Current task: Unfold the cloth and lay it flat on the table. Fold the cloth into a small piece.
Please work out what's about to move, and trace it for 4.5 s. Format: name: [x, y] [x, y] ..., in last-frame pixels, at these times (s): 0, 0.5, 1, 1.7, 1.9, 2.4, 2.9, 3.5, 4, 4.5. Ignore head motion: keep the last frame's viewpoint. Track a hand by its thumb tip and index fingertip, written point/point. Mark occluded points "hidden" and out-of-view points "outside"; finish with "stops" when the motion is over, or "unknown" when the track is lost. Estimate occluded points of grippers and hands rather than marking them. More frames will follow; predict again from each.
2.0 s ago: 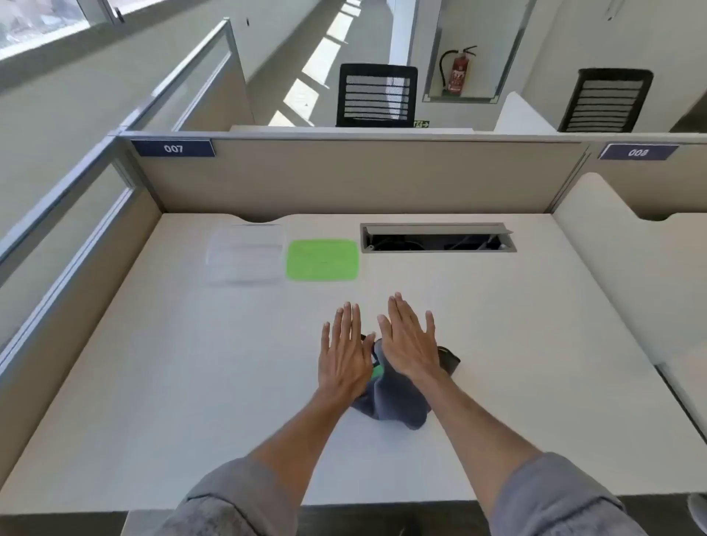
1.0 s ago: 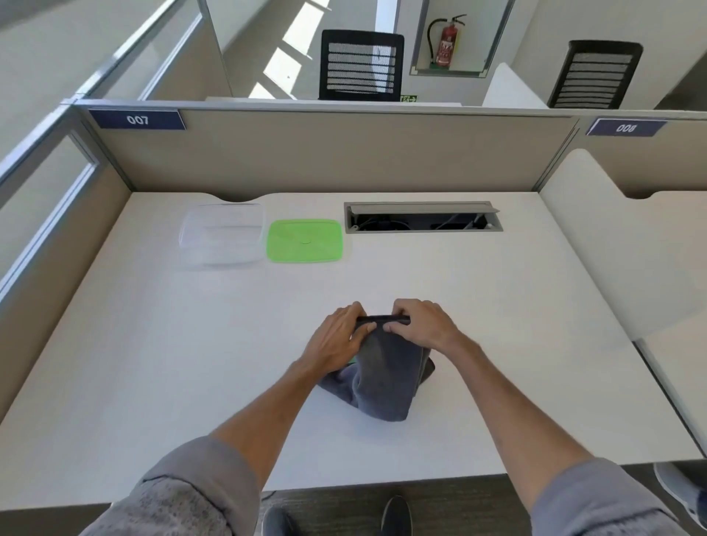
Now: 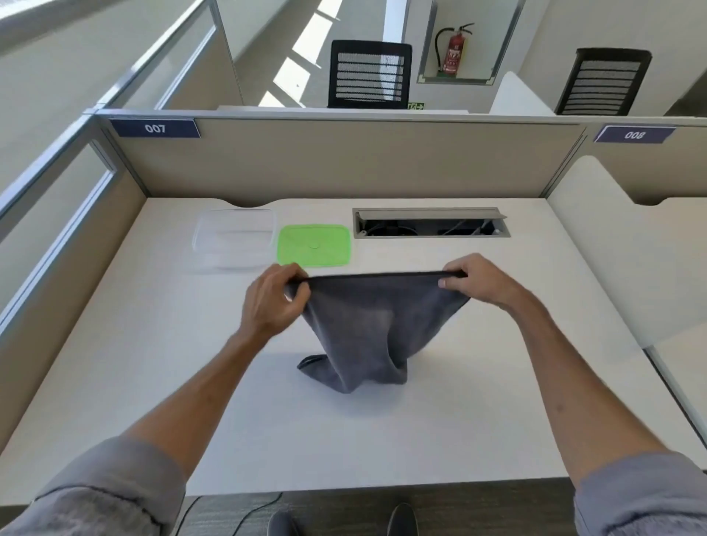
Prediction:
green and grey cloth: [370, 326] [378, 220] [366, 333] [366, 378] [367, 376] [366, 359] [364, 361] [366, 364] [365, 352] [364, 332]
left hand: [303, 288]/[303, 286] [290, 170]/[291, 170] [306, 384]/[308, 381] [314, 434]/[317, 396] [324, 427]/[320, 383] [328, 419]/[321, 378] [314, 445]/[312, 401] [267, 457]/[296, 438] [291, 410]/[293, 405] [291, 338]/[290, 335]
right hand: [445, 285]/[456, 292] [486, 176]/[472, 167] [461, 375]/[445, 366] [433, 332]/[434, 320] [409, 346]/[421, 320] [402, 341]/[408, 310] [413, 390]/[414, 360] [442, 449]/[422, 431] [433, 446]/[427, 425] [432, 338]/[433, 333]

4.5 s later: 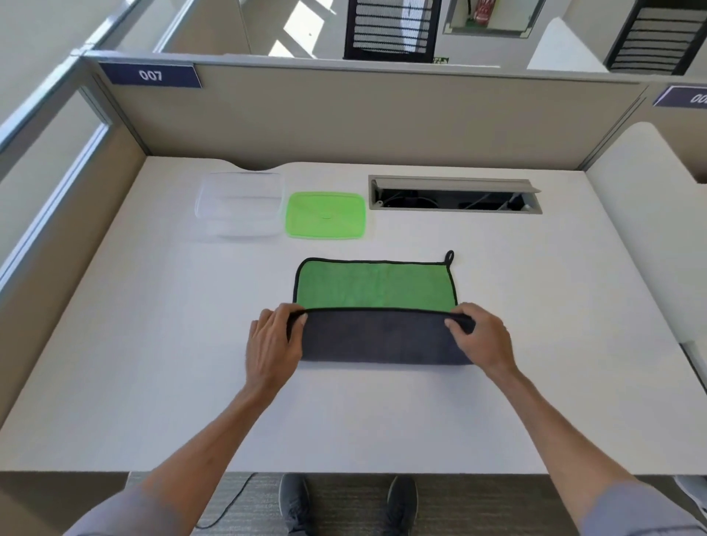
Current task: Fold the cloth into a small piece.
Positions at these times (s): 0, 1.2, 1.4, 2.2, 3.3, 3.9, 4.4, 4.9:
green and grey cloth: [378, 314] [380, 297] [379, 297] [376, 297] [361, 294] [336, 289] stops
left hand: [299, 317]/[299, 314] [303, 260]/[303, 263] [315, 264]/[311, 254] [331, 295]/[325, 269] [369, 313]/[375, 312] [311, 285]/[311, 275] [299, 295]/[292, 263] [313, 298]/[319, 274]
right hand: [451, 323]/[452, 317] [443, 265]/[443, 261] [437, 267]/[440, 254] [418, 292]/[427, 268] [414, 296]/[420, 293] [315, 323]/[320, 308] [341, 307]/[348, 282] [332, 325]/[337, 296]

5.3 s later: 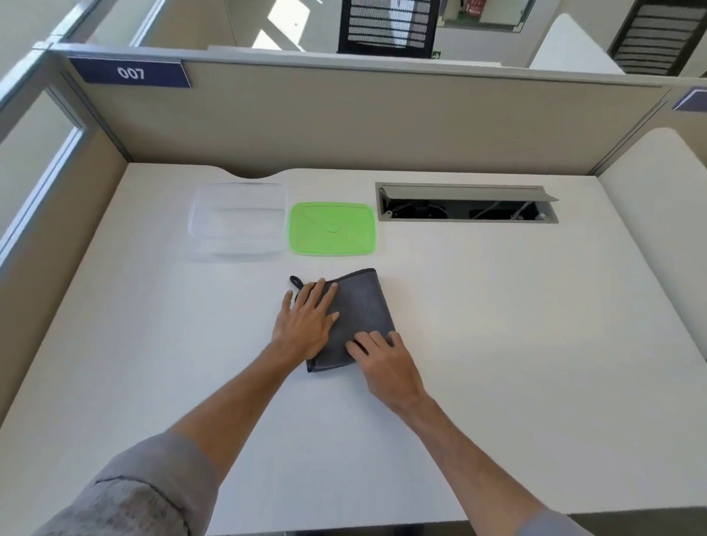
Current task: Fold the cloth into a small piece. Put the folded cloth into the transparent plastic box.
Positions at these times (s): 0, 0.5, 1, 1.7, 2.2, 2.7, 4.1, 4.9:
green and grey cloth: [347, 318] [349, 328] [348, 328] [338, 309] [266, 210] [238, 178] [235, 205] [242, 214]
left hand: [334, 312]/[330, 281] [339, 336]/[308, 339] [317, 310]/[303, 302] [297, 292]/[294, 287] [221, 194]/[222, 186] [196, 169]/[198, 162] [218, 182]/[220, 166] [226, 204]/[225, 189]
right hand: [374, 364]/[355, 348] [408, 333]/[384, 311] [378, 317]/[387, 324] [373, 300]/[378, 300] [306, 205]/[310, 202] [278, 179]/[281, 176] [262, 179]/[254, 168] [276, 212]/[263, 195]

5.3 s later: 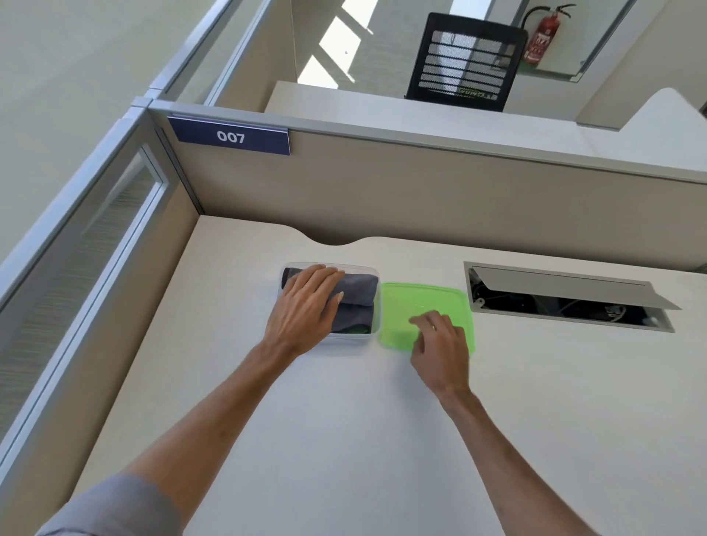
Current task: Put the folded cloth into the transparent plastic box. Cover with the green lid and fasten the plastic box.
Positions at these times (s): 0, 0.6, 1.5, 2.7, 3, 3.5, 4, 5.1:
green plastic lid: [425, 317] [427, 327] [406, 336] [330, 300] stops
left hand: [335, 291]/[336, 272] [370, 348]/[388, 328] [362, 331]/[358, 326] [283, 289]/[274, 275] [281, 280]/[274, 269] [279, 261]/[280, 272] [291, 267]/[283, 261] [274, 307]/[277, 305]
right hand: [428, 345]/[415, 324] [430, 366]/[422, 360] [450, 305]/[453, 278] [380, 297]/[384, 293] [381, 287]/[388, 278] [382, 274]/[377, 285] [379, 277]/[378, 276] [372, 317]/[374, 346]

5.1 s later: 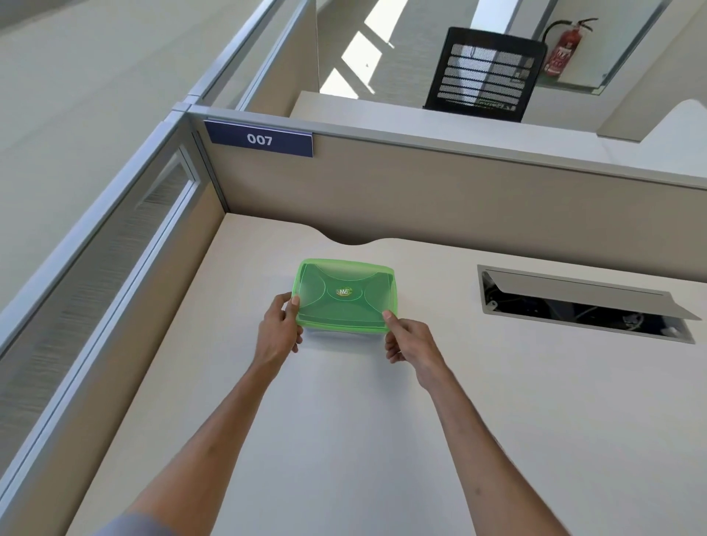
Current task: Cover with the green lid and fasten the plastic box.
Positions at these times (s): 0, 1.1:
left hand: [292, 297]/[295, 297] [309, 299]/[292, 275]
right hand: [385, 312]/[387, 339] [386, 313]/[395, 286]

